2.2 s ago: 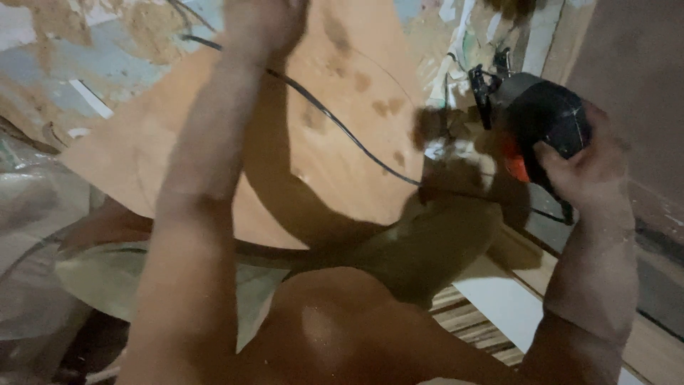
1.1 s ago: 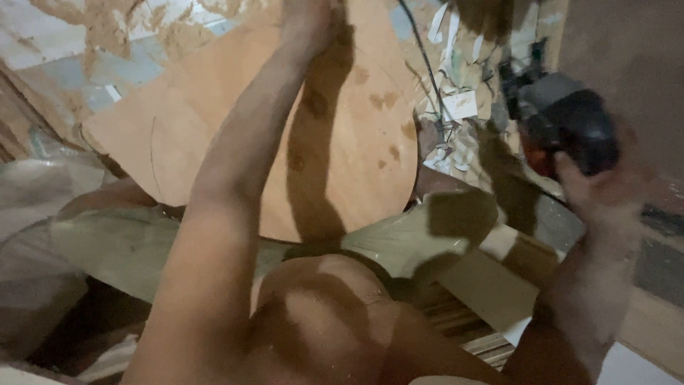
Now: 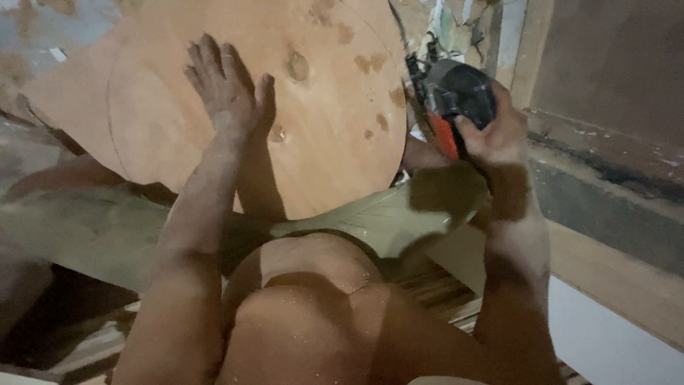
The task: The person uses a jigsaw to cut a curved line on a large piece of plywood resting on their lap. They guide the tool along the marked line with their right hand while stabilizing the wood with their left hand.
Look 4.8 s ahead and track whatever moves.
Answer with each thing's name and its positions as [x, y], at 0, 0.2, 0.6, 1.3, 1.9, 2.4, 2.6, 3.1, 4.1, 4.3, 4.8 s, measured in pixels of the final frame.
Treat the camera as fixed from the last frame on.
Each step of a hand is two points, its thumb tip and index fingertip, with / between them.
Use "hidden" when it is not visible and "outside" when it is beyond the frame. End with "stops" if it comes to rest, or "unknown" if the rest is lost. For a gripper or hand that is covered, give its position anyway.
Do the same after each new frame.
black and red corded jigsaw: [453, 102] [443, 111] [436, 114] [438, 112] [438, 111] [433, 111] [432, 109] stops
plywood sheet with marked circle: [251, 96] [248, 102] [245, 112] [242, 112] [241, 109] [245, 99] stops
right hand: [460, 116]/[492, 80] [449, 123]/[478, 88] [440, 124]/[471, 93] [442, 120]/[468, 89] [442, 121]/[472, 93] [434, 119]/[463, 92] [434, 116]/[463, 89] [435, 113]/[461, 87] [439, 132]/[469, 79] [439, 134]/[465, 83] [444, 129]/[469, 85]

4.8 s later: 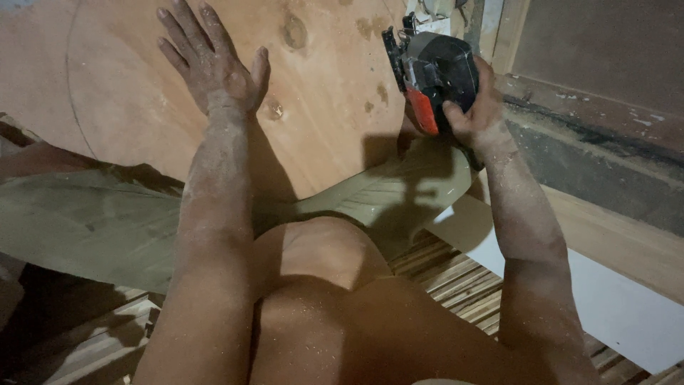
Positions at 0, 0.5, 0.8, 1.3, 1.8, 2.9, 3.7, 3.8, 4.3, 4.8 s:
black and red corded jigsaw: [436, 77] [437, 79] [438, 77] [436, 78] [438, 77] [433, 64] [432, 56] [432, 54] [431, 47] [430, 42]
right hand: [448, 102]/[474, 54] [449, 102]/[472, 58] [451, 104]/[471, 58] [445, 100]/[466, 52] [448, 98]/[475, 55] [438, 75]/[469, 39] [440, 66]/[467, 29] [440, 65]/[468, 27] [440, 56]/[466, 19] [438, 50]/[465, 12]

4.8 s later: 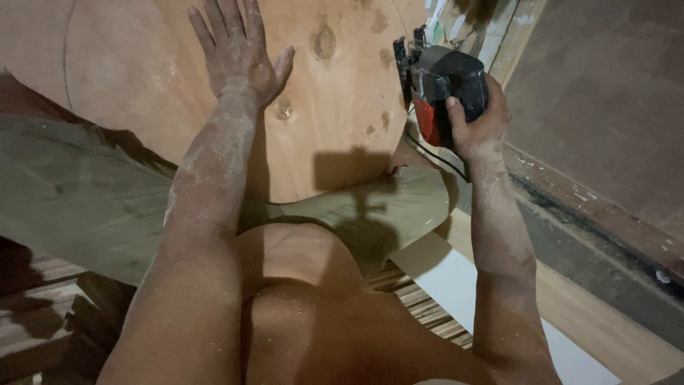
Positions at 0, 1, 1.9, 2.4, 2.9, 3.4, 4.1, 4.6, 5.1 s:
black and red corded jigsaw: [444, 89] [443, 72] [442, 58] [444, 50] [441, 44] [440, 34] [436, 21] [433, 11] [431, 5]
right hand: [451, 98]/[478, 73] [452, 82]/[478, 54] [452, 70]/[476, 41] [451, 63]/[480, 31] [451, 55]/[479, 23] [450, 44]/[477, 11] [448, 33]/outside [443, 23]/outside [443, 17]/outside

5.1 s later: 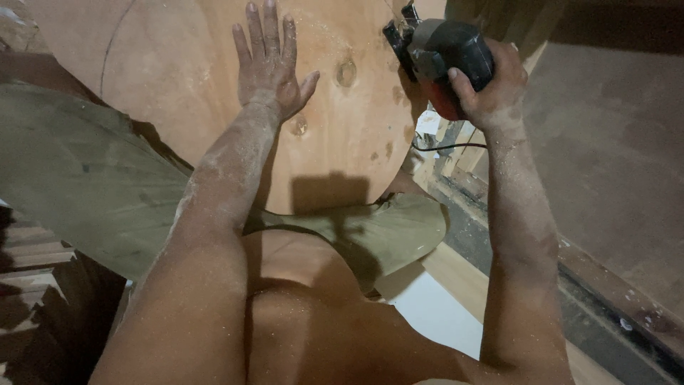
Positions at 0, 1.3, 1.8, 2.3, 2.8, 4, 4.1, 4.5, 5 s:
black and red corded jigsaw: [446, 59] [437, 40] [435, 33] [433, 28] [432, 25] [425, 11] [425, 11] [421, 6] outside
plywood sheet with marked circle: [264, 78] [264, 65] [265, 64] [266, 68] [268, 67] [261, 71] stops
right hand: [455, 70]/[478, 42] [446, 53]/[469, 26] [443, 49]/[466, 19] [442, 45]/[465, 11] [439, 40]/[460, 5] [436, 29]/outside [436, 29]/outside [432, 26]/outside [427, 20]/outside

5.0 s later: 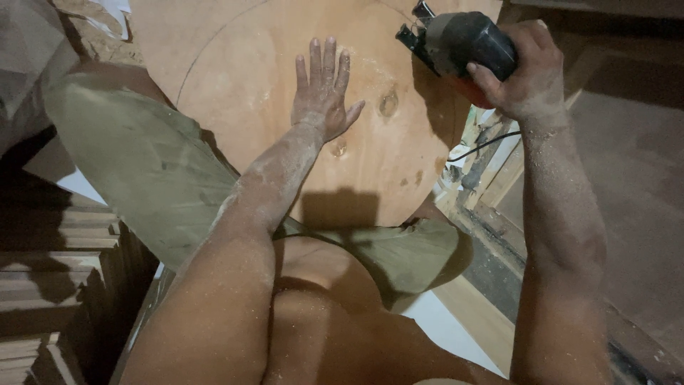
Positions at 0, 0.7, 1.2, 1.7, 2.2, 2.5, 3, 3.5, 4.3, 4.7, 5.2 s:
black and red corded jigsaw: [463, 48] [459, 41] [455, 35] [452, 30] [447, 28] [443, 24] [440, 20] [437, 17] [431, 11] [428, 6] [424, 3]
right hand: [472, 66]/[496, 34] [469, 61]/[489, 25] [465, 55]/[486, 17] [462, 50]/[481, 15] [459, 47]/[477, 7] [456, 44]/[474, 8] [450, 40]/[467, 1] [448, 35]/outside [447, 33]/outside [447, 28]/outside [442, 25]/outside

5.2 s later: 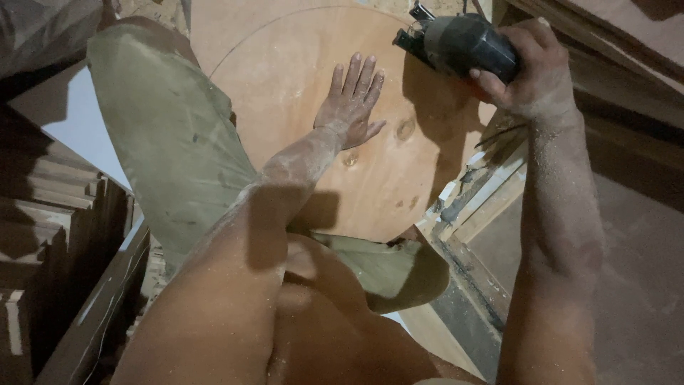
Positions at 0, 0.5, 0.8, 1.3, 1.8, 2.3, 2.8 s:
black and red corded jigsaw: [465, 47] [461, 43] [458, 42] [454, 38] [450, 37] [445, 34] [440, 32]
right hand: [475, 71]/[495, 33] [475, 68]/[491, 26] [469, 68]/[487, 26] [467, 65]/[485, 22] [465, 63]/[479, 21] [458, 61]/[473, 16] [452, 58]/[471, 15]

